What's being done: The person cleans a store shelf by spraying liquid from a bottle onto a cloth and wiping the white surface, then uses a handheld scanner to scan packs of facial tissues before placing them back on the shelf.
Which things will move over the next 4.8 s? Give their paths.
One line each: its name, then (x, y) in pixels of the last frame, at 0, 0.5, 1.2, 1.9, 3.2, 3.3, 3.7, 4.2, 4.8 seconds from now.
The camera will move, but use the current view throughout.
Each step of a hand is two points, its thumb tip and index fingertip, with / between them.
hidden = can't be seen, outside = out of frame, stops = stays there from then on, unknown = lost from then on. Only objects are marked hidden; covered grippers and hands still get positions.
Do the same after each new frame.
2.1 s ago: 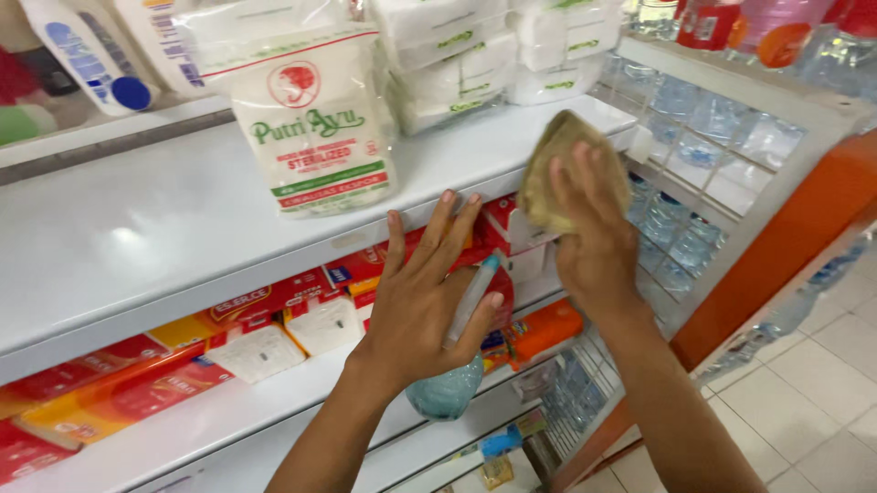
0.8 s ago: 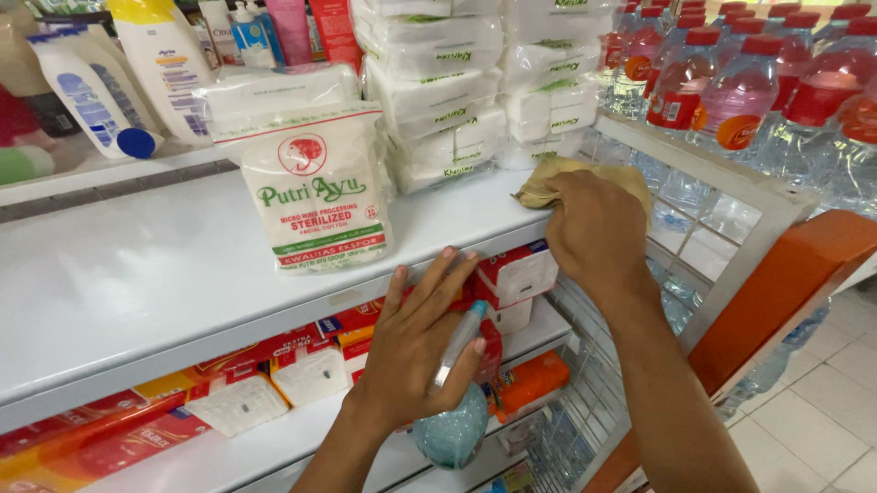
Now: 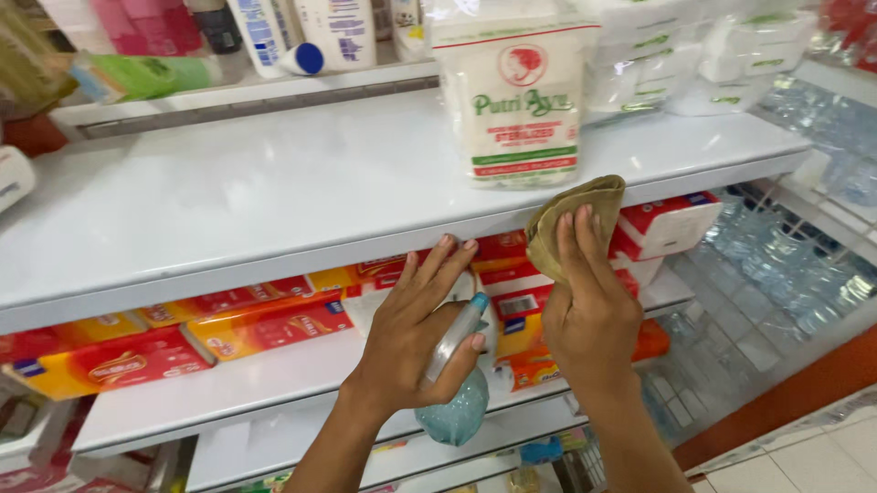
teal spray bottle: (452, 392) (200, 449) outside outside outside outside outside outside outside
olive-yellow cleaning cloth: (571, 225) (267, 271) outside (27, 240) (9, 253) (22, 253) (45, 253) (154, 244) (300, 262)
stack of white facial cotton packs: (8, 175) (8, 175) (8, 175) (8, 175) outside outside outside (64, 148) (197, 126)
left hand: (474, 340)/(474, 315) (212, 382)/(213, 355) outside outside outside outside outside outside outside/(72, 262)
right hand: (573, 273)/(568, 216) (275, 301)/(225, 266) outside (76, 237)/outside outside outside outside/(7, 242) (80, 246)/(143, 237) (236, 254)/(234, 192)

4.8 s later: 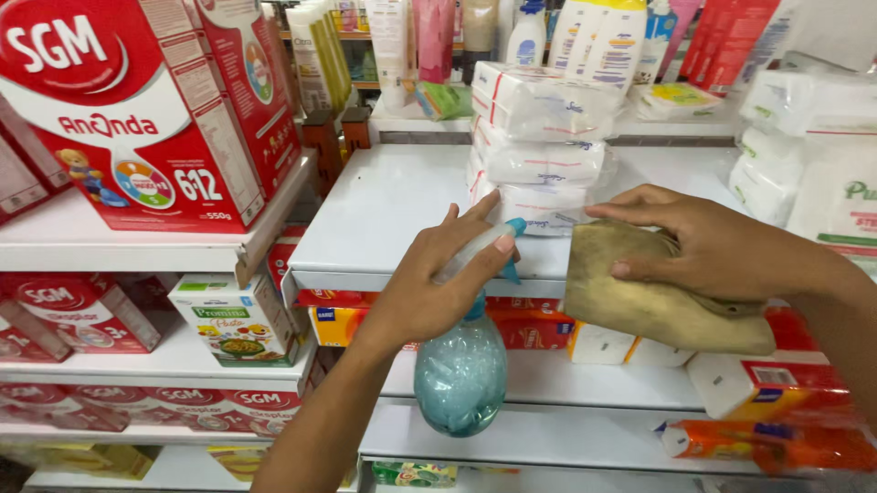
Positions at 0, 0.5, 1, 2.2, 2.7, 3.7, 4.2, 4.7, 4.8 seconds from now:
teal spray bottle: (462, 356) (336, 386) (319, 382) (291, 362) (299, 360) (302, 357) (343, 361) (441, 387) (443, 382)
olive-yellow cleaning cloth: (658, 290) (571, 251) (490, 199) (365, 243) (352, 239) (327, 231) (510, 271) (638, 276) (616, 277)
stack of white facial cotton packs: (540, 151) (536, 152) (536, 152) (536, 152) (536, 152) (536, 152) (536, 152) (536, 152) (521, 157)
left hand: (509, 242)/(511, 249) (350, 242)/(353, 262) (324, 258)/(323, 269) (309, 329)/(307, 301) (312, 333)/(309, 304) (311, 326)/(310, 304) (349, 325)/(347, 298) (486, 290)/(478, 272) (491, 285)/(479, 264)
right hand: (603, 270)/(584, 214) (544, 243)/(565, 224) (475, 185)/(504, 167) (383, 258)/(360, 249) (351, 195)/(357, 197) (353, 251)/(312, 247) (526, 309)/(488, 276) (583, 256)/(587, 215) (557, 258)/(561, 210)

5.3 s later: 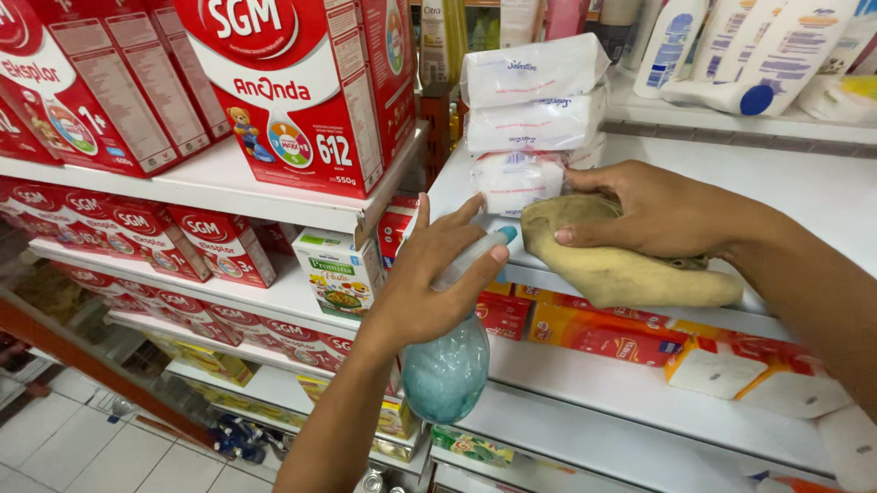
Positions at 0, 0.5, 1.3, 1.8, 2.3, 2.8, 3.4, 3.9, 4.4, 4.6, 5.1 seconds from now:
teal spray bottle: (447, 351) (430, 327) (428, 270) (441, 258) (445, 266) (426, 255) (393, 369) (423, 401) (458, 472) (439, 461) (450, 462)
olive-yellow cleaning cloth: (619, 257) (703, 236) (681, 222) (668, 234) (630, 232) (559, 204) (477, 240) (569, 303) (600, 395) (574, 380) (567, 381)
stack of white facial cotton packs: (532, 126) (538, 131) (538, 131) (559, 137) (547, 129) (476, 115) (468, 127) (468, 127) (468, 127) hidden hidden
left hand: (502, 260)/(496, 237) (465, 205)/(468, 200) (437, 130)/(467, 145) (463, 105)/(500, 90) (465, 120)/(495, 156) (397, 112)/(440, 132) (369, 275)/(413, 272) (392, 356)/(429, 335) (454, 386)/(475, 390) (450, 368)/(462, 380) (482, 366)/(486, 394)
right hand: (555, 242)/(559, 188) (641, 202)/(646, 139) (629, 188)/(646, 90) (620, 201)/(617, 148) (583, 229)/(613, 109) (507, 202)/(539, 87) (501, 276)/(471, 234) (570, 329)/(538, 296) (625, 425)/(595, 389) (591, 406)/(569, 370) (584, 400)/(573, 365)

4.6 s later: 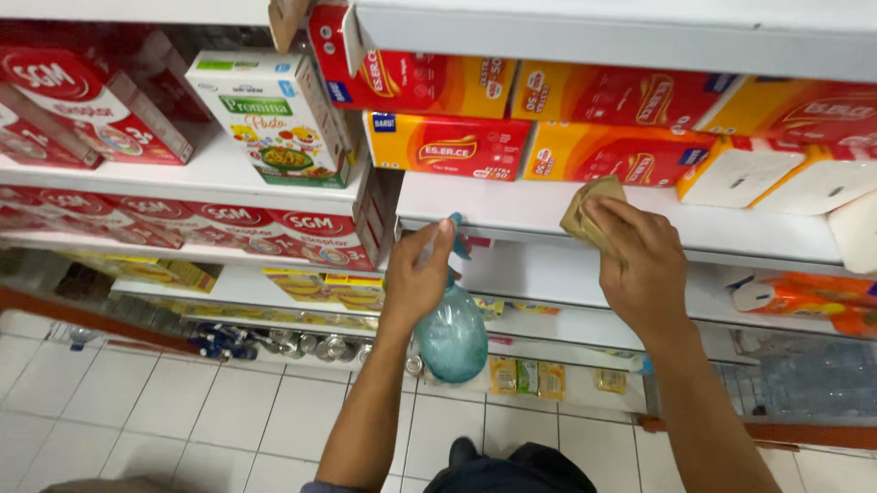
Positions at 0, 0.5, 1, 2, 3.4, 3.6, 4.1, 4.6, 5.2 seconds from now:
teal spray bottle: (449, 323) (462, 322) (523, 326) (416, 296) (451, 310) (462, 309) (473, 304) (522, 321) (648, 324)
olive-yellow cleaning cloth: (595, 214) (582, 220) (712, 241) (488, 201) (501, 211) (649, 208) (560, 196) (628, 214) (736, 234)
left hand: (448, 224)/(461, 239) (487, 215)/(491, 248) (561, 264)/(554, 257) (418, 252)/(411, 226) (455, 263)/(445, 243) (476, 262)/(470, 244) (486, 261)/(482, 242) (545, 276)/(544, 259) (673, 283)/(667, 262)
right hand: (612, 240)/(590, 203) (601, 237)/(590, 200) (707, 236)/(744, 216) (510, 239)/(479, 206) (514, 247)/(482, 222) (665, 246)/(636, 217) (529, 224)/(521, 189) (637, 250)/(609, 221) (721, 273)/(712, 236)

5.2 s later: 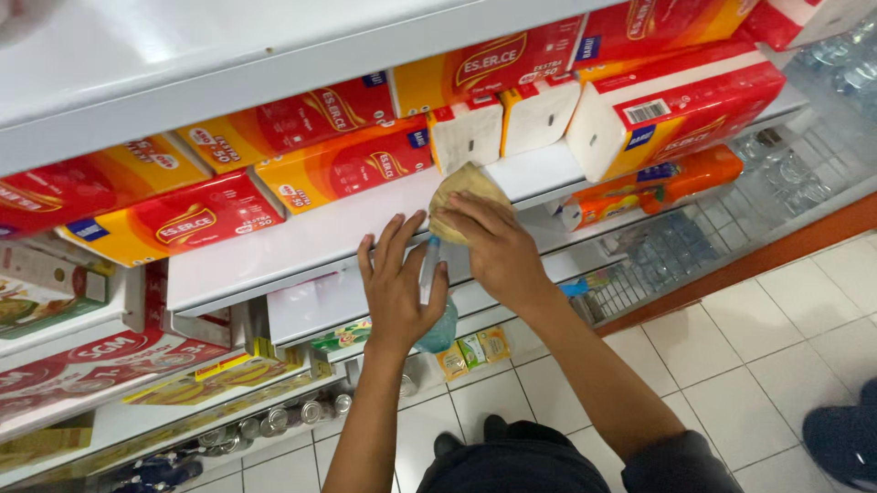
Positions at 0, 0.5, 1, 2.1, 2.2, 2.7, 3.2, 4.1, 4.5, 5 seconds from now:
teal spray bottle: (436, 312) (446, 297) (440, 305) (229, 400) (198, 410) (180, 424) (169, 430) (260, 385) (326, 367) (410, 332)
olive-yellow cleaning cloth: (466, 201) (495, 190) (505, 183) (227, 262) (177, 282) (277, 260) (282, 288) (305, 282) (433, 253) (497, 228)
left hand: (441, 265)/(429, 248) (447, 257)/(436, 240) (444, 262)/(435, 245) (220, 352)/(204, 335) (184, 364)/(170, 346) (166, 376)/(176, 358) (152, 386)/(170, 367) (277, 346)/(268, 323) (346, 328)/(340, 306) (429, 299)/(422, 279)
right hand: (474, 239)/(447, 212) (486, 222)/(463, 196) (509, 212)/(486, 181) (236, 297)/(209, 255) (201, 319)/(159, 279) (286, 292)/(260, 254) (297, 308)/(258, 292) (303, 308)/(286, 289) (421, 271)/(417, 242) (492, 254)/(483, 224)

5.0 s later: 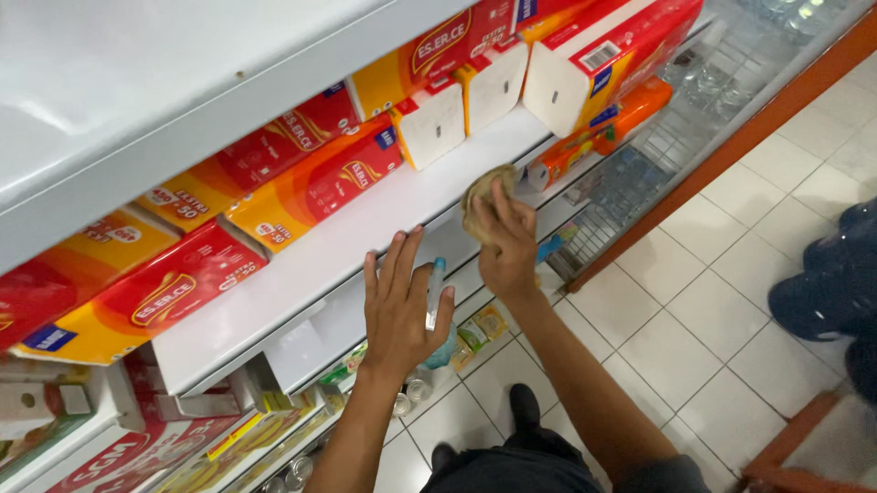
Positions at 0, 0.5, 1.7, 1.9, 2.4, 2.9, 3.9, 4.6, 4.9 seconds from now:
teal spray bottle: (438, 329) (503, 274) (562, 239) (602, 209) (540, 275) (353, 388) (244, 463) (350, 399) (461, 308)
olive-yellow cleaning cloth: (489, 201) (514, 183) (672, 115) (680, 92) (594, 175) (421, 254) (313, 332) (437, 240) (474, 198)
red and orange tissue pack: (610, 58) (610, 58) (610, 58) (617, 46) (528, 122) (318, 218) (184, 309) (169, 320) (169, 320)
left hand: (447, 290)/(434, 272) (508, 236)/(494, 220) (568, 203)/(560, 184) (618, 164)/(608, 146) (535, 237)/(523, 221) (325, 345)/(303, 334) (211, 423)/(186, 413) (345, 370)/(320, 357) (461, 274)/(446, 257)
right hand: (490, 228)/(475, 201) (514, 204)/(501, 189) (686, 122)/(705, 92) (693, 87)/(687, 40) (597, 177)/(598, 125) (426, 257)/(407, 207) (320, 332)/(292, 278) (444, 245)/(441, 225) (479, 213)/(466, 201)

